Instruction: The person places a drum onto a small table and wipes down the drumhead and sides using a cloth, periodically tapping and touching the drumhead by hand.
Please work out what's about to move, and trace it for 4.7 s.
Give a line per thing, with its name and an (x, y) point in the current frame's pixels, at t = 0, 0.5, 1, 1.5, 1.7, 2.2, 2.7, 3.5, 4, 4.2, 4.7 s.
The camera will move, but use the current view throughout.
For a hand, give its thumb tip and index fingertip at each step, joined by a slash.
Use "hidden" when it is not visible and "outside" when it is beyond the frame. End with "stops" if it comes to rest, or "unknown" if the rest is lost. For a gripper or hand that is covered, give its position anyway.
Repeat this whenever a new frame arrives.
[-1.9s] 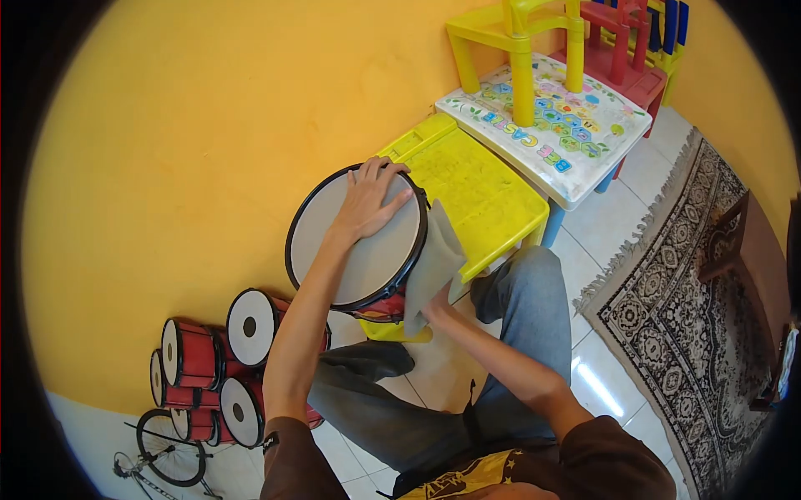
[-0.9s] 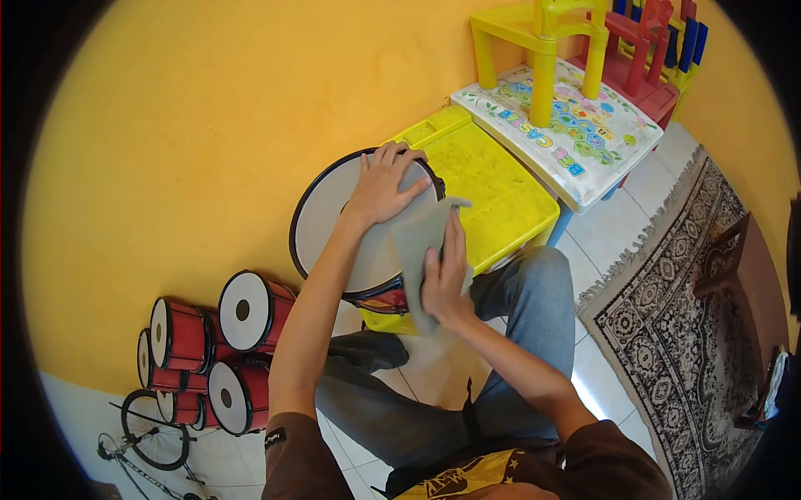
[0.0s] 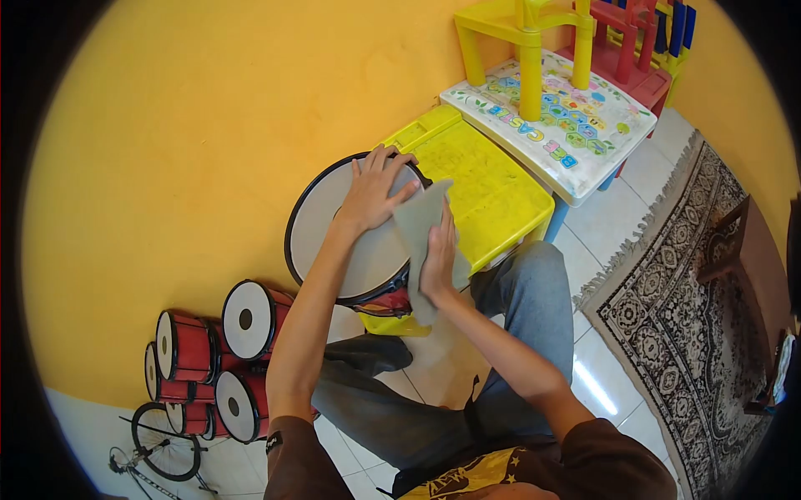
grey-green cloth: (424, 240) (433, 237) (441, 240) (426, 282) (420, 279) (426, 261) (427, 257) (423, 271) (413, 273) (416, 264) (444, 231)
left hand: (415, 186)/(410, 162) (411, 185)/(407, 158) (414, 182)/(408, 154) (392, 179)/(359, 147) (390, 181)/(351, 158) (391, 184)/(353, 159) (392, 189)/(355, 160) unknown
right hand: (432, 226)/(445, 197) (441, 205)/(440, 188) (441, 203)/(447, 194) (438, 248)/(436, 261) (436, 251)/(428, 261) (423, 237)/(441, 207) (423, 235)/(440, 210) (409, 261)/(437, 226) (401, 272)/(432, 227) (409, 259)/(431, 214) (462, 197)/(470, 181)

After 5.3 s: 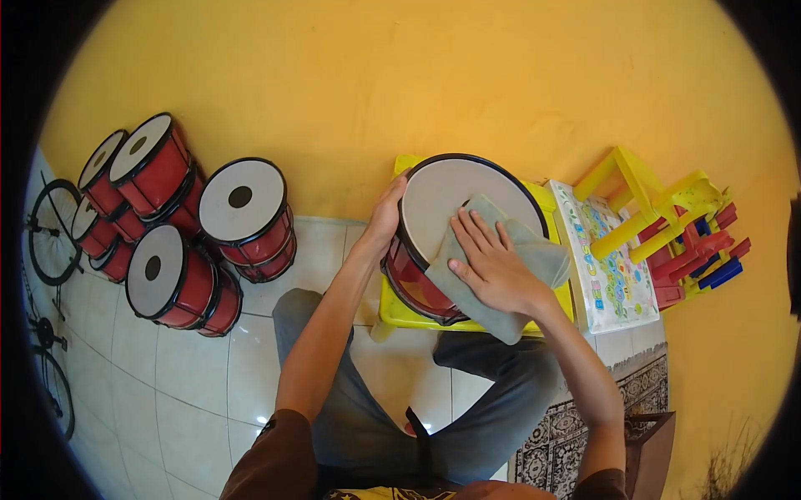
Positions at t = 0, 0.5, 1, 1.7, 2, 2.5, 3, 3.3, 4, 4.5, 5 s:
grey-green cloth: (498, 266) (494, 218) (475, 243) (497, 254) (465, 250) (489, 215) (458, 249) (442, 216) (488, 198) (470, 183) (423, 212)
left hand: (402, 175)/(414, 170) (408, 179)/(419, 167) (391, 174)/(420, 167) (384, 176)/(415, 172) (385, 176)/(413, 172) (381, 176)/(413, 174) (378, 178)/(411, 174) (375, 178)/(408, 171) (377, 176)/(410, 174) (353, 187)/(396, 177) (354, 200)/(369, 182)
right hand: (451, 264)/(457, 219) (455, 191)/(467, 164) (423, 229)/(439, 183) (455, 234)/(475, 198) (419, 243)/(428, 196) (452, 191)/(472, 162) (415, 257)/(416, 205) (391, 207)/(404, 161) (464, 161)/(491, 156) (421, 159)/(437, 146) (367, 214)/(376, 203)

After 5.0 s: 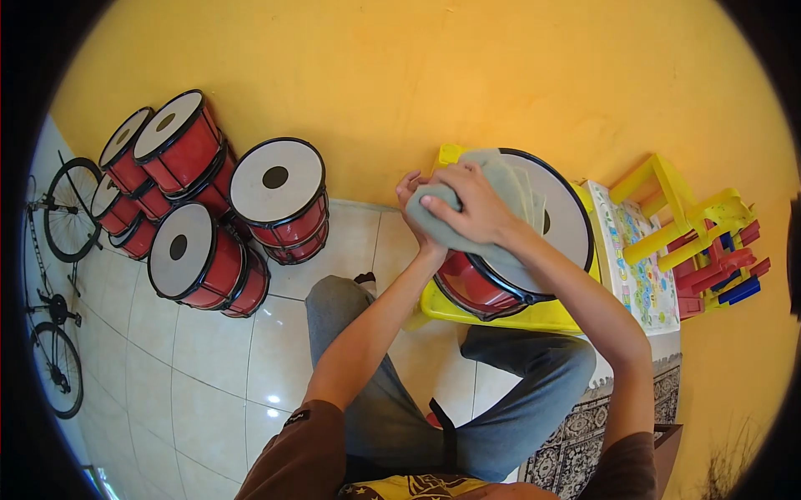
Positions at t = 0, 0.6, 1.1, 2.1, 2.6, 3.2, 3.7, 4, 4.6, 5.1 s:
grey-green cloth: (482, 207) (525, 185) (564, 226) (521, 253) (531, 267) (508, 238) (529, 214) (542, 236) (520, 219) (542, 218)
left hand: (404, 188)/(419, 171) (444, 175)/(463, 172) (447, 178)/(467, 174) (449, 182)/(464, 177) (451, 178)/(471, 174) (451, 182)/(473, 180) (450, 179)/(468, 172) stops
right hand: (425, 205)/(432, 194) (488, 147)/(504, 145) (557, 186)/(580, 193) (460, 240)/(483, 212) (482, 283)/(499, 246) (451, 229)/(474, 184) (490, 191)/(514, 162) (503, 218)/(528, 187) (473, 215)/(485, 172) (507, 189)/(528, 166)

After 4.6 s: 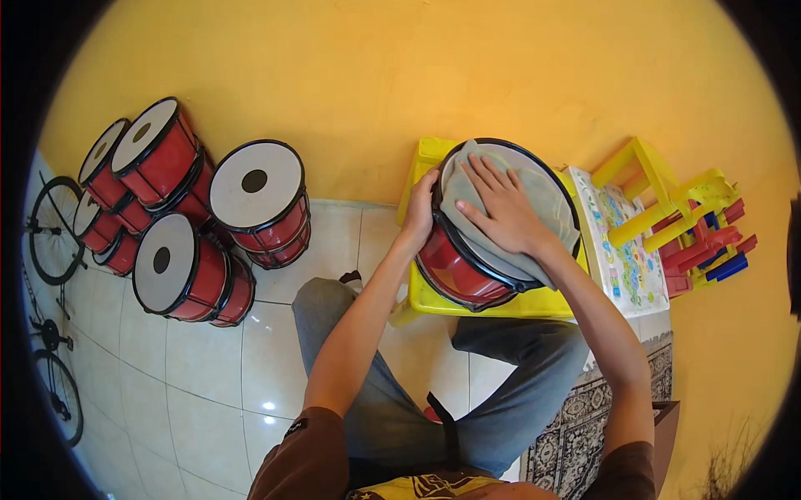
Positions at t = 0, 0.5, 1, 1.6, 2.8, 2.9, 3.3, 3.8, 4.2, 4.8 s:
grey-green cloth: (506, 209) (527, 206) (545, 246) (520, 227) (537, 241) (539, 242) (514, 220) (513, 198) (531, 196) (551, 236)
right hand: (458, 207)/(468, 163) (491, 179)/(510, 155) (505, 237)/(526, 199) (465, 216)/(482, 172) unknown

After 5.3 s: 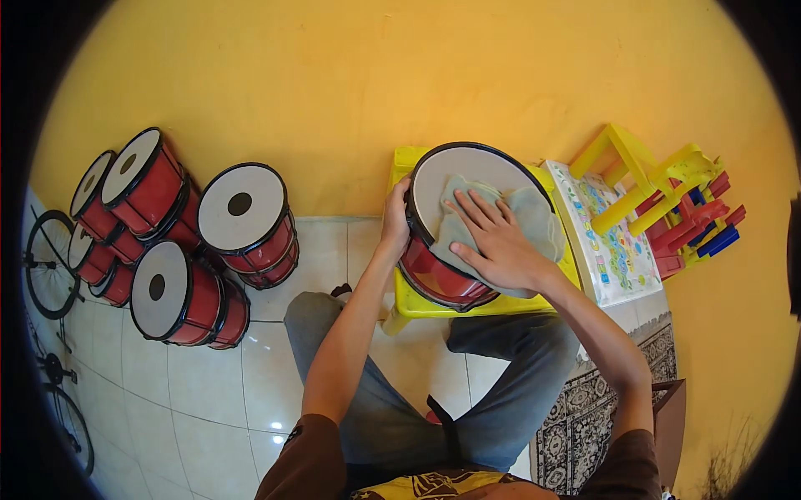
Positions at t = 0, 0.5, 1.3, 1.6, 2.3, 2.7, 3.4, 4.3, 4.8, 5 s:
grey-green cloth: (498, 234) (472, 213) (468, 190) (470, 189) (476, 183) (478, 188) (522, 207) (528, 208) (537, 246) (533, 245)
right hand: (453, 249)/(452, 202) (421, 208)/(425, 170) (426, 179)/(426, 150) (428, 175)/(427, 151) (434, 172)/(434, 147) (435, 176)/(439, 146) (492, 177)/(513, 162) (498, 185)/(518, 167) (521, 225)/(539, 211) (540, 212)/(549, 205)

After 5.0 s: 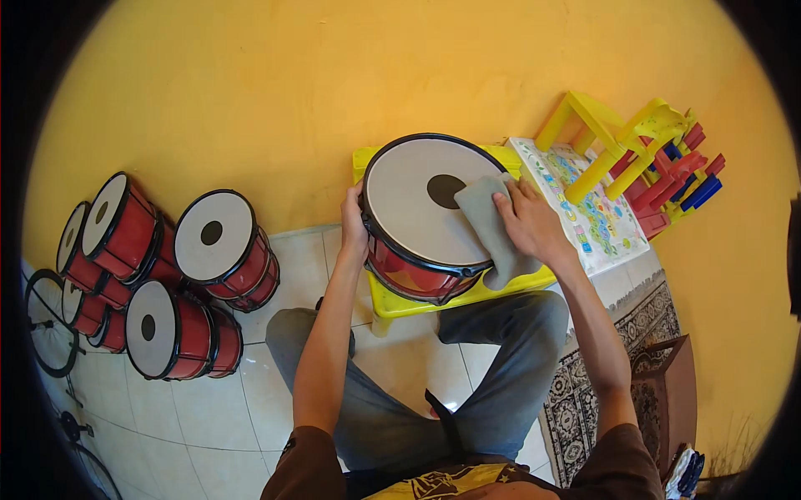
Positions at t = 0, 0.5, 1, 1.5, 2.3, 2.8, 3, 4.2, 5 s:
grey-green cloth: (498, 227) (496, 220) (494, 202) (490, 191) (474, 168) (441, 162) (427, 162) (378, 173) (383, 196)
right hand: (499, 193)/(511, 184) (502, 181)/(498, 173) (480, 161)/(471, 149) (476, 146)/(477, 139) (445, 134)/(444, 131) (412, 138)/(410, 133) (401, 145)/(393, 140) (392, 223)/(375, 205) (406, 263)/(410, 240)

